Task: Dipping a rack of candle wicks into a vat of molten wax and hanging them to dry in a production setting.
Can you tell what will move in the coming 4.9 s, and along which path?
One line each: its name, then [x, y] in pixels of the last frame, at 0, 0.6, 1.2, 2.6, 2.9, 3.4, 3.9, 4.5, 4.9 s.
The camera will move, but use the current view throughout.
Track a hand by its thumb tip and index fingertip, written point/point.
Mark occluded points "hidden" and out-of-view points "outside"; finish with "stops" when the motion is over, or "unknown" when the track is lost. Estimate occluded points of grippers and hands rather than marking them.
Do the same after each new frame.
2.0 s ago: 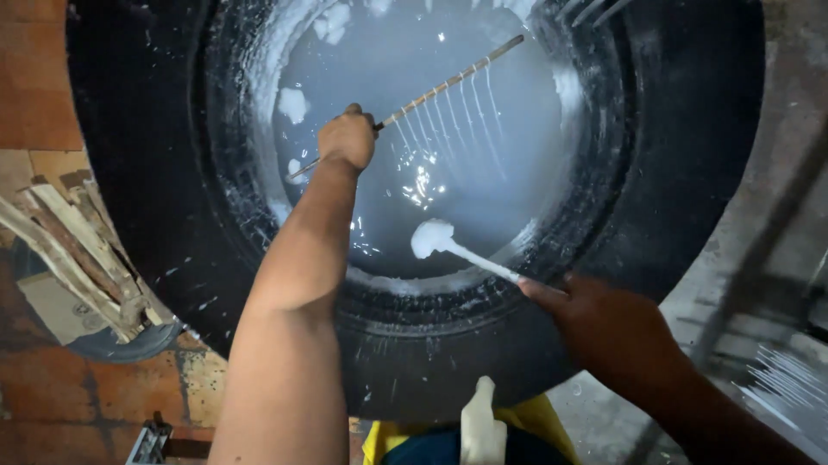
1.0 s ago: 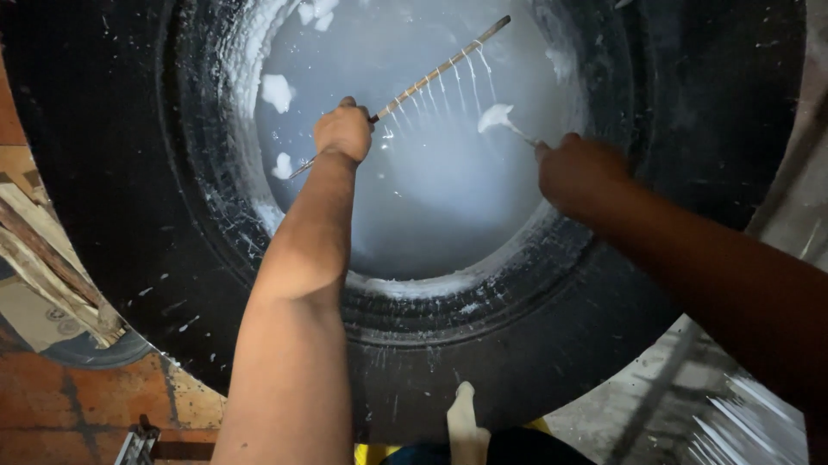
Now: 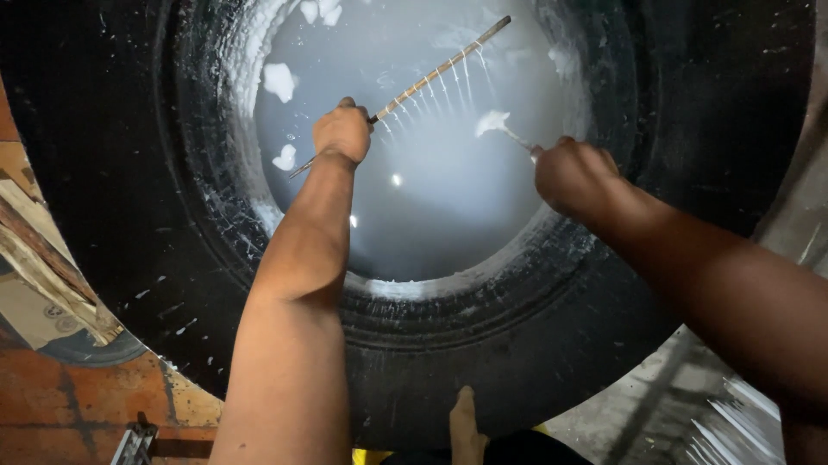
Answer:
wooden rod with candle wicks: [405, 94] [410, 106] [407, 166] outside [455, 349] [441, 236] [415, 135] [415, 129] [412, 138]
wax-coated metal ladle: [519, 141] [533, 188] [604, 357] [627, 448] [606, 444] [576, 416] [545, 329] [551, 319] [569, 324]
left hand: [363, 124]/[360, 127] [355, 132]/[356, 139] [300, 222]/[281, 217] outside [318, 426]/[282, 399] [378, 266]/[374, 254] [366, 153]/[373, 149] [372, 149]/[376, 148] [375, 164]/[370, 157]
right hand: [556, 172]/[552, 163] [592, 230]/[573, 228] [704, 463]/[669, 376] outside outside outside/[644, 460] [635, 444]/[618, 404] [628, 436]/[617, 387] [641, 443]/[625, 396]

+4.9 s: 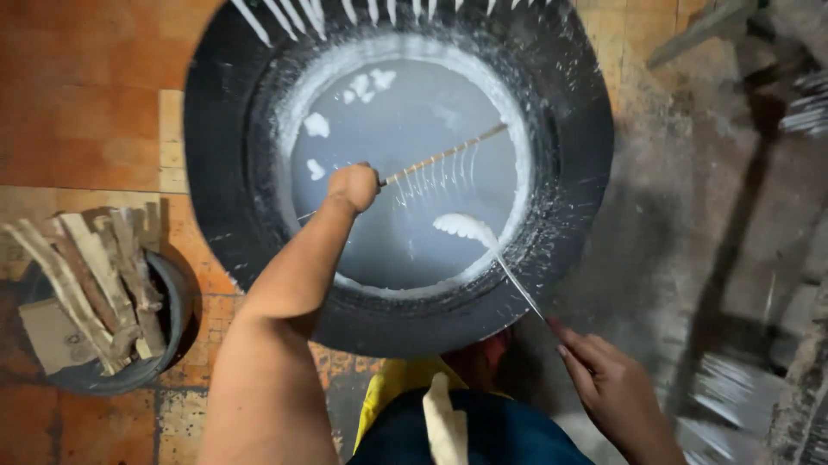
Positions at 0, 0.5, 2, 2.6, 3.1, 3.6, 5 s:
wooden rod with candle wicks: [405, 172] [410, 158] [480, 165] [514, 102] [508, 111] [510, 14] outside
wax-coated metal ladle: [508, 274] [542, 278] [640, 293] [604, 303] [674, 362] [576, 326] [593, 351]
left hand: [377, 189]/[374, 185] [365, 186]/[360, 182] [381, 230]/[352, 207] [390, 190]/[366, 127] [386, 184]/[370, 134] [391, 134]/[339, 61] [411, 148]/[378, 65]
right hand: [563, 356]/[550, 324] [595, 375]/[577, 347] [477, 278]/[479, 295] [496, 289]/[488, 300] [498, 305]/[500, 327] [479, 301]/[467, 304] [467, 312]/[464, 331]

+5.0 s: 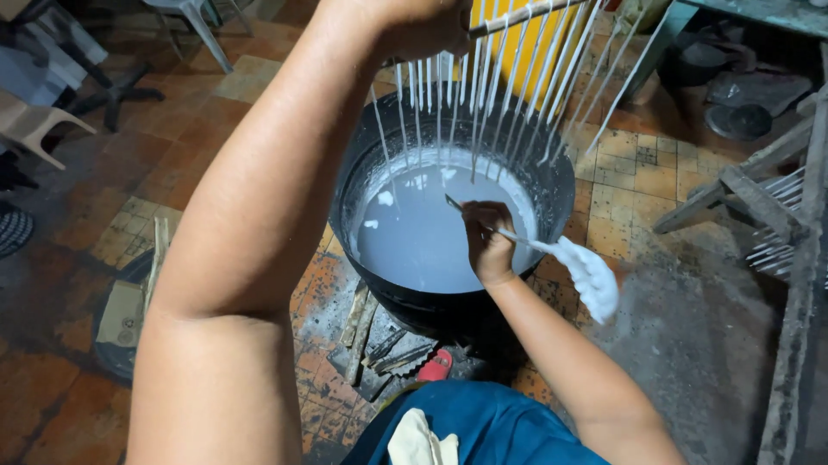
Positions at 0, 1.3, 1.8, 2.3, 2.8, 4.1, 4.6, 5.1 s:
wooden rod with candle wicks: [498, 23] [509, 0] [521, 26] [524, 26] [508, 71] [441, 236] [439, 238] [434, 206]
wax-coated metal ladle: [538, 245] [542, 268] [651, 254] [605, 235] [608, 288] [589, 265] [586, 248] [626, 250]
left hand: [458, 68]/[454, 49] [476, 51]/[476, 31] [480, 49]/[480, 33] [489, 50]/[483, 36] [471, 84]/[469, 84] [419, 243]/[416, 246] [422, 245]/[417, 247] [409, 207]/[407, 210]
right hand: [468, 209]/[464, 215] [476, 223]/[470, 229] [543, 167]/[549, 173] [526, 175]/[521, 180] [530, 248]/[529, 249] [520, 277]/[522, 267] [528, 266]/[541, 259] [567, 282]/[591, 266]

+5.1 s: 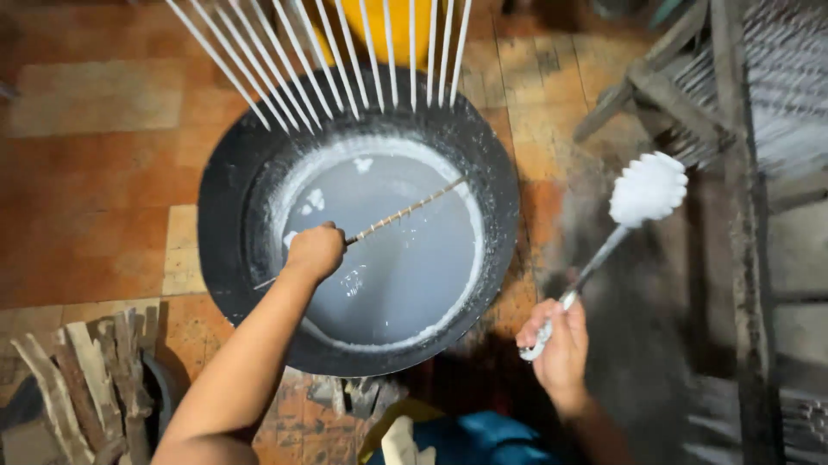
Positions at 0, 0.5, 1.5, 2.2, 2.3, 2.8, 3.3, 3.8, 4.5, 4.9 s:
wooden rod with candle wicks: [366, 232] [351, 177] [315, 230] [331, 225] [327, 213] [361, 209] [375, 196] [384, 246] stops
wax-coated metal ladle: [605, 249] [654, 144] [725, 41] [729, 50] [731, 46] [725, 72] [663, 87] [615, 174] [577, 195] [579, 199]
left hand: [338, 247]/[336, 247] [262, 198]/[257, 199] [226, 250]/[234, 236] [365, 247]/[355, 214] [433, 210]/[417, 169] [434, 214]/[417, 182] [298, 229]/[290, 221] [347, 259]/[344, 258] [369, 260]/[364, 261] [370, 262]/[364, 261]
right hand: [555, 306]/[570, 273] [626, 188]/[621, 154] [686, 95]/[631, 102] [678, 112]/[625, 116] [677, 114]/[622, 118] [676, 126]/[621, 131] [632, 133]/[614, 106] [569, 217]/[594, 191] [524, 246]/[544, 225] [521, 251]/[537, 227]

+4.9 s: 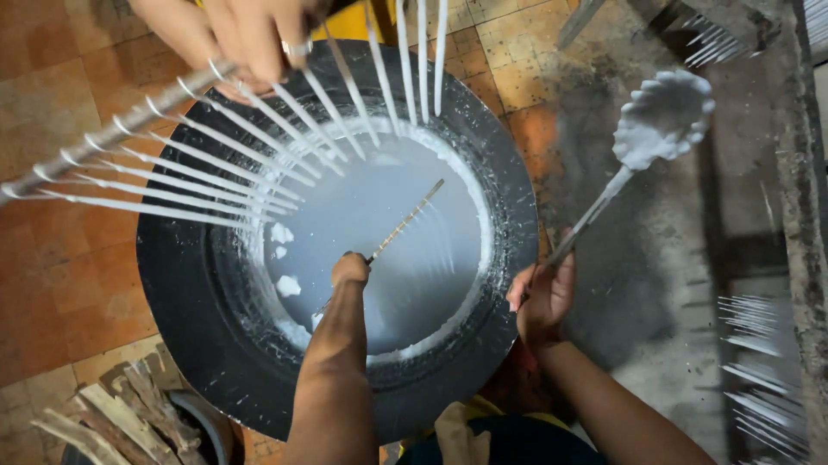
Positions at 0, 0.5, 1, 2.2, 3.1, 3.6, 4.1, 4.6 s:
wooden rod with candle wicks: [383, 245] [383, 257] [384, 296] [370, 361] [393, 270] [389, 262] stops
wax-coated metal ladle: [611, 190] [609, 188] [602, 185] [599, 186] [621, 195] [633, 197] [631, 198] [651, 257]
left hand: [368, 267]/[361, 267] [368, 281]/[363, 280] [354, 344]/[347, 335] [320, 444]/[311, 428] [371, 295]/[366, 293] [374, 284]/[369, 284] [379, 287]/[373, 284] [364, 295]/[358, 288]
right hand: [547, 265]/[561, 232] [548, 263]/[567, 227] [542, 252]/[563, 220] [540, 254]/[561, 222] [557, 264]/[579, 230] [563, 267]/[588, 233] [558, 271]/[582, 236] [587, 316]/[607, 289]

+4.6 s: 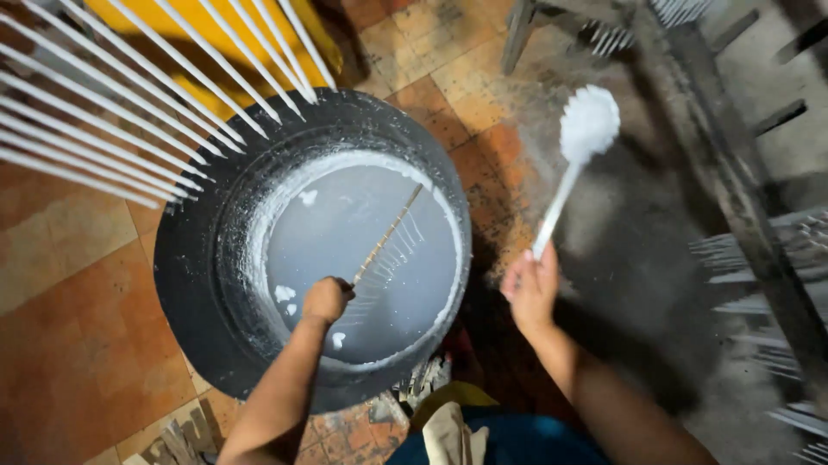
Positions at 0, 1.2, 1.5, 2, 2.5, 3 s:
wooden rod with candle wicks: [367, 262] hidden hidden outside outside outside
wax-coated metal ladle: [565, 189] outside outside outside outside outside
right hand: [529, 252]/[541, 226] outside outside outside outside outside

